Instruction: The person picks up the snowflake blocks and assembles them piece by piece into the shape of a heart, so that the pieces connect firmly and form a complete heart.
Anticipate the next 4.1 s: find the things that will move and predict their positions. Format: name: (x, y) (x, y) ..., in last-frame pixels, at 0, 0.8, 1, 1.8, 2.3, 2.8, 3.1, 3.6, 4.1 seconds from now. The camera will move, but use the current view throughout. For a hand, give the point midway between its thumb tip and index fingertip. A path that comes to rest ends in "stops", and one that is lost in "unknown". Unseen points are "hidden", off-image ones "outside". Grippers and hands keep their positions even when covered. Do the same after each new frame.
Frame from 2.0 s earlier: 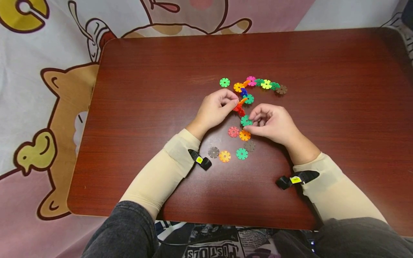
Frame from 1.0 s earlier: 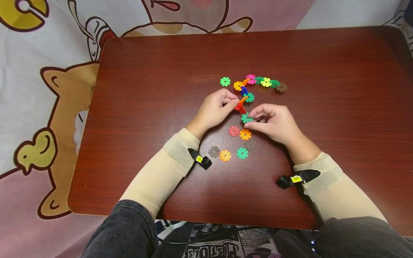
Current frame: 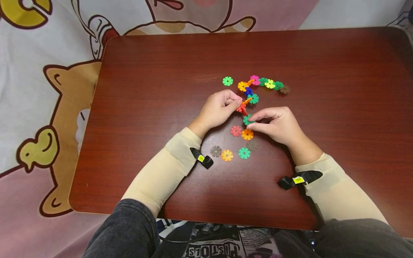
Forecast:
orange snowflake block: (247, 134) (247, 134) (247, 134) (248, 134) (248, 130) (250, 127) (249, 126) (249, 125) (253, 119)

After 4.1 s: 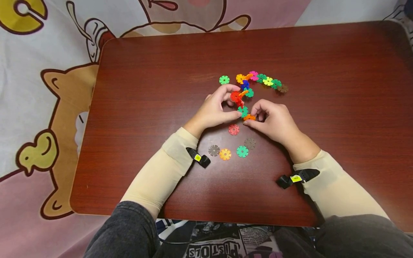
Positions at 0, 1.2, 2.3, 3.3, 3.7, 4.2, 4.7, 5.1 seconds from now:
orange snowflake block: (250, 118) (251, 114) (248, 114) (245, 113) (245, 112) stops
brown snowflake block: (250, 143) (250, 143) (250, 143) (247, 137) (249, 123) (254, 114) stops
right hand: (255, 119) (255, 115) (252, 115) (252, 138) (257, 123) (260, 113) (257, 117) (256, 115)

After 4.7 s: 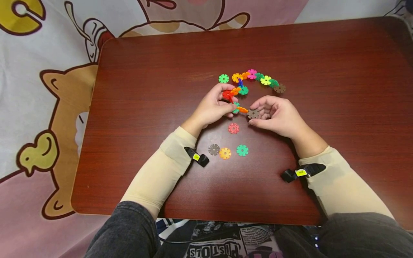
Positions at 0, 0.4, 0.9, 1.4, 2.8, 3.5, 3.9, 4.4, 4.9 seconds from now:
multicolored snowflake block chain: (241, 83) (240, 82) (240, 82) (241, 82) (244, 84) (250, 85) stops
green snowflake block: (236, 108) (235, 107) (236, 107) (236, 107) (237, 110) (233, 104) (231, 100) (229, 100) (228, 98)
orange snowflake block: (243, 110) (242, 108) (242, 109) (243, 107) (243, 113) (243, 109) (238, 105) (235, 104) (234, 103)
brown snowflake block: (253, 114) (252, 113) (252, 112) (252, 109) (251, 117) (248, 112) (243, 113) (239, 111) (240, 110)
right hand: (257, 116) (255, 114) (255, 114) (255, 110) (254, 118) (249, 114) (250, 121) (238, 127) (239, 128)

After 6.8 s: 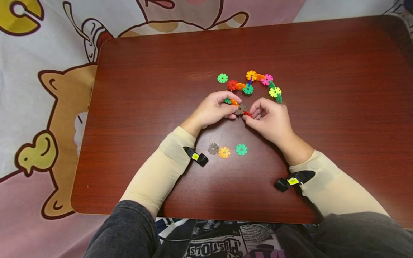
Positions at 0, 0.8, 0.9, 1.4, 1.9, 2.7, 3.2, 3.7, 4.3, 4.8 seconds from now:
green snowflake block: (241, 149) (241, 149) (241, 149) (241, 149) (242, 141) (256, 115) (252, 117) stops
right hand: (253, 116) (250, 118) (250, 116) (245, 148) (246, 145) (259, 115) (254, 117) (254, 116) (255, 119) (255, 120)

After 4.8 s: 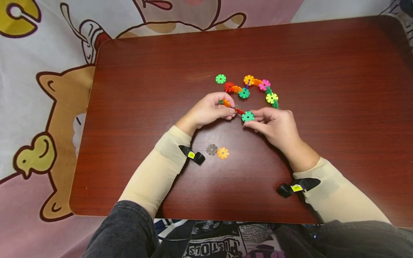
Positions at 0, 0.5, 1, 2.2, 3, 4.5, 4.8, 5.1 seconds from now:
green snowflake block: (221, 102) hidden hidden hidden hidden (221, 93) stops
orange snowflake block: (223, 153) (223, 153) (223, 153) (228, 149) (253, 122) (250, 126) stops
right hand: (252, 121) (252, 120) (250, 120) (230, 152) (258, 121) (253, 127) stops

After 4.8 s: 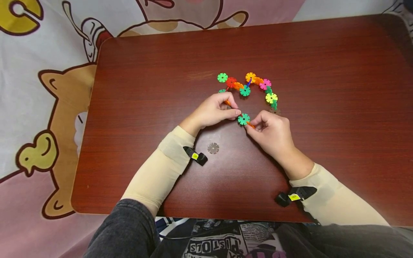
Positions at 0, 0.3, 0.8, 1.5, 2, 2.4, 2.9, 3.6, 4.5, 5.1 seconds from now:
green snowflake block: (223, 92) (222, 93) (222, 92) (223, 92) (223, 91) (223, 91) (222, 91) (220, 91) (218, 98) (219, 103)
brown snowflake block: (213, 148) (213, 148) (213, 148) (213, 148) (221, 150) (225, 149) (270, 111) (258, 130) (254, 128) (254, 130)
left hand: (242, 112) (242, 113) (244, 109) (243, 109) (243, 108) (243, 108) (245, 104) (241, 99) (255, 124) (259, 129)
right hand: (255, 126) (254, 127) (251, 124) (214, 159) (223, 150) (227, 150) (274, 111) (264, 128) stops

